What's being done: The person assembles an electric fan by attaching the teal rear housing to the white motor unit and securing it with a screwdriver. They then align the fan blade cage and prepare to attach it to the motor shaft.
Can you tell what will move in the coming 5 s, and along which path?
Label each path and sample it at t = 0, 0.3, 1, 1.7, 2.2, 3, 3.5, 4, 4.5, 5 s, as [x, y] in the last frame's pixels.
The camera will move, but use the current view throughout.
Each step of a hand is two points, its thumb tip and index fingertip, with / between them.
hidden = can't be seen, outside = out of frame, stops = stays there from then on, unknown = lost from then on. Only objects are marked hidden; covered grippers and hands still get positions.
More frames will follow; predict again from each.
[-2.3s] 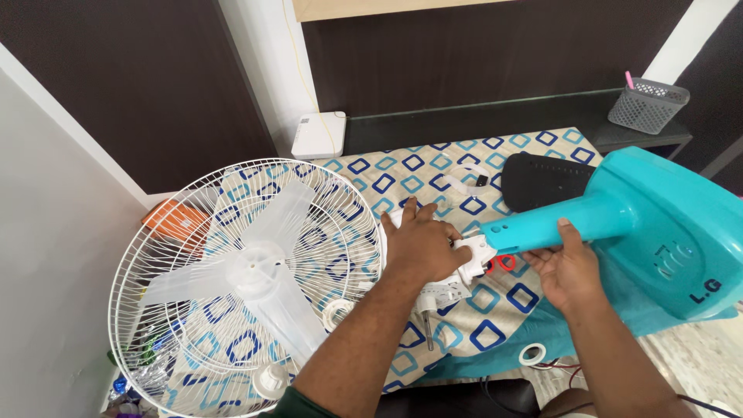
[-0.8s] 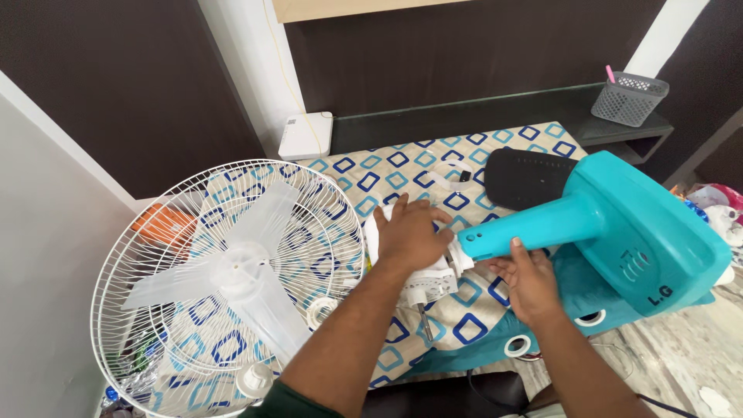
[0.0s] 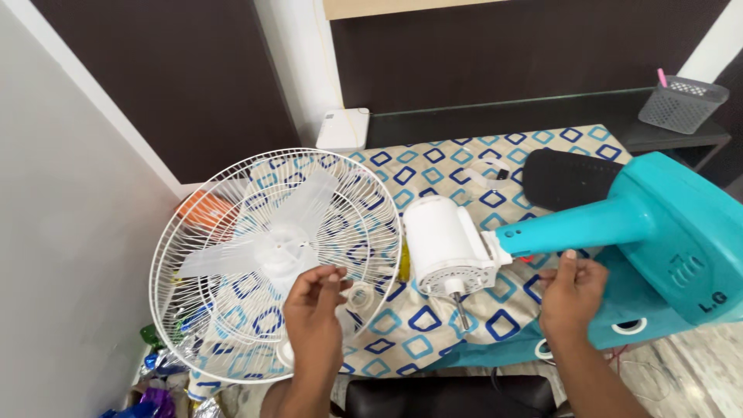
white fan motor unit: [447, 247] [447, 247] [447, 247] [447, 247] [447, 247] [447, 247] [447, 247] [445, 250] [449, 247] [452, 215]
left hand: [333, 276]/[335, 269] [277, 311]/[276, 302] [233, 348]/[240, 333] [206, 339]/[212, 335] [218, 345]/[209, 328] [238, 352]/[232, 333] [227, 350]/[237, 344] [218, 365]/[250, 353] [211, 363]/[238, 346] [205, 369]/[235, 350]
right hand: [568, 257]/[570, 264] [555, 254]/[544, 273] [394, 330]/[391, 306] [401, 324]/[391, 286] [415, 316]/[398, 296] [418, 322]/[406, 301] [497, 287]/[487, 322] [446, 290]/[450, 320] [456, 284]/[448, 314] [458, 250]/[448, 275]

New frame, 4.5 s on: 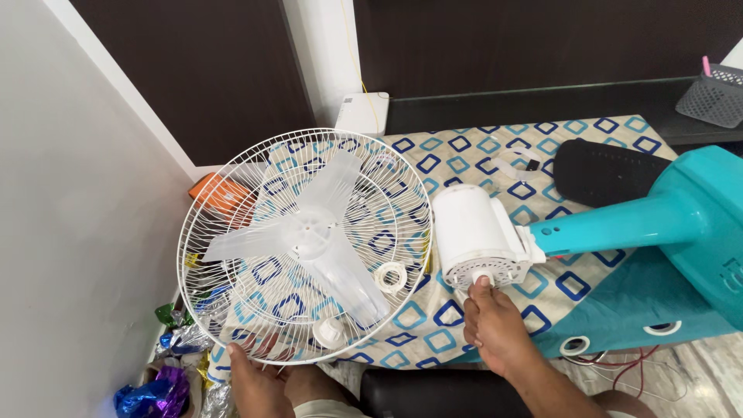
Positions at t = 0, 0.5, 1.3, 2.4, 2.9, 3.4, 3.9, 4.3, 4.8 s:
white fan motor unit: [478, 237] [483, 203] [483, 200] [476, 201] [476, 201] [476, 201] [470, 198] stops
white wire fan cage with blade: [305, 245] [304, 244] [309, 247] [287, 250] stops
left hand: [231, 347]/[257, 330] [224, 352]/[253, 335] [246, 332]/[272, 328] [511, 326]/[513, 306] [547, 250]/[550, 236] [566, 226]/[567, 212] [517, 213]/[540, 208] [510, 216]/[535, 213] [523, 219]/[535, 214]
right hand: [483, 275]/[474, 305] [486, 240]/[475, 266] [481, 229]/[474, 254] [581, 253]/[586, 245] [575, 250]/[575, 241] [544, 261]/[537, 247] [540, 238]/[530, 235] [539, 235]/[529, 230] [530, 239]/[522, 229]

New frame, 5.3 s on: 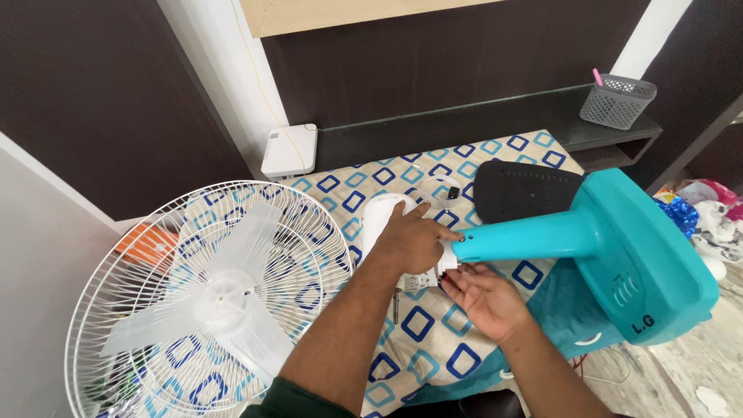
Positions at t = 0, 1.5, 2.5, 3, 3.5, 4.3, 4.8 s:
left hand: [441, 250]/[459, 243] [467, 330]/[454, 301] [463, 264]/[472, 251] [456, 237]/[458, 232] [465, 254]/[466, 243] [465, 238]/[458, 235] [463, 237]/[457, 233]
right hand: [466, 272]/[462, 258] [502, 275]/[466, 260] [508, 277]/[470, 260] stops

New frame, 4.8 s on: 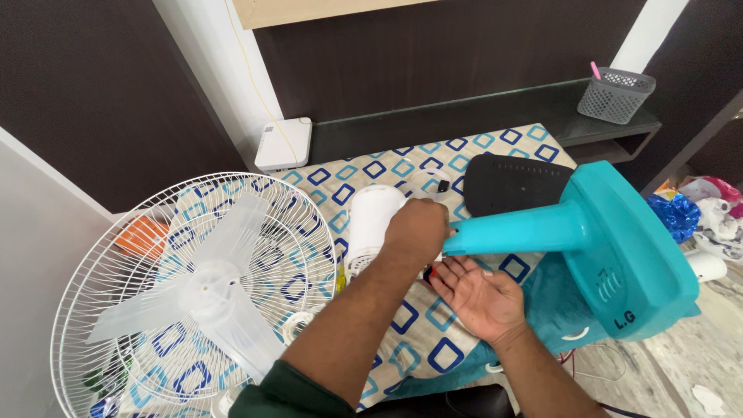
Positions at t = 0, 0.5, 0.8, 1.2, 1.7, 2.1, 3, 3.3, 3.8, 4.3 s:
left hand: [445, 231]/[440, 226] [445, 231]/[447, 227] [444, 230]/[440, 221] [438, 229]/[448, 215] [438, 231]/[456, 197] [439, 235]/[438, 224] [441, 232]/[448, 220] [448, 285]/[454, 279] [425, 342]/[426, 334] [408, 334]/[411, 329]
right hand: [488, 271]/[450, 252] [490, 271]/[452, 252] [487, 271]/[451, 252] [490, 271]/[452, 251] [489, 272]/[453, 253] [487, 272]/[450, 251] [491, 272]/[450, 251] [486, 267]/[447, 250] [477, 266]/[452, 255] [463, 293]/[466, 285]

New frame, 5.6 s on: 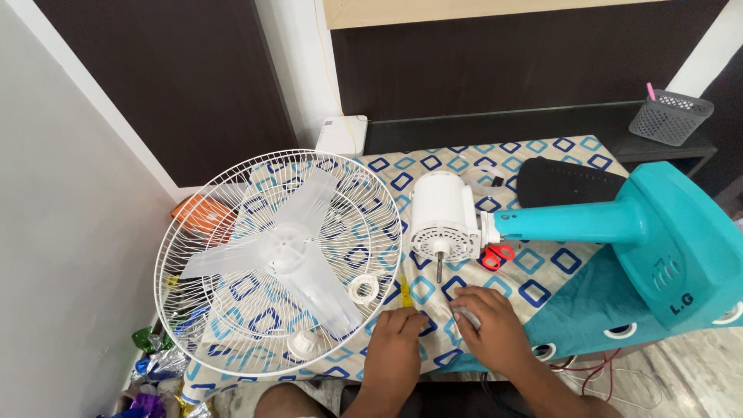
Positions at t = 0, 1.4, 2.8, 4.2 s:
yellow-handled screwdriver: [405, 295] [575, 279] [528, 256] [540, 266]
red-handled scissors: [497, 255] [497, 255] [497, 255] [553, 258]
left hand: [414, 341]/[425, 322] [503, 247]/[505, 244] [490, 242]/[500, 245] [494, 238]/[497, 244]
right hand: [457, 316]/[455, 304] [560, 277]/[558, 294] [517, 288]/[519, 256] [567, 260]/[556, 261]

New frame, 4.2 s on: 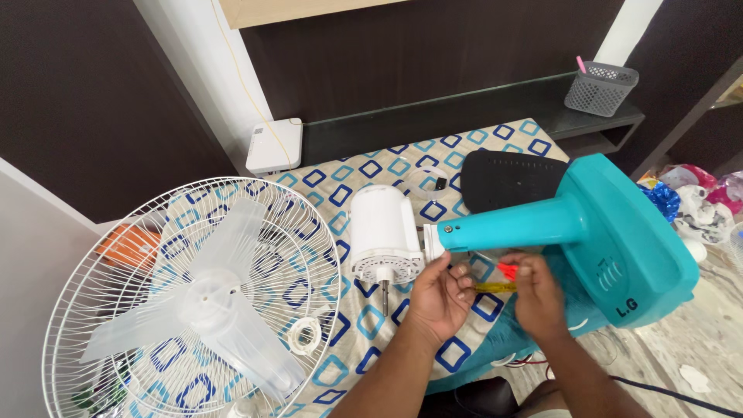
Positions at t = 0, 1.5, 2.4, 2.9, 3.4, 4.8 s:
red-handled scissors: [507, 271] [481, 268] [497, 233] [459, 211] [460, 206] [449, 205]
left hand: [446, 253]/[450, 258] [462, 260]/[461, 256] [462, 265]/[456, 248] stops
right hand: [523, 263]/[512, 265] [509, 274]/[524, 267] [495, 232]/[510, 217] [455, 214]/[462, 190] [459, 209]/[459, 187] [448, 204]/[459, 189]

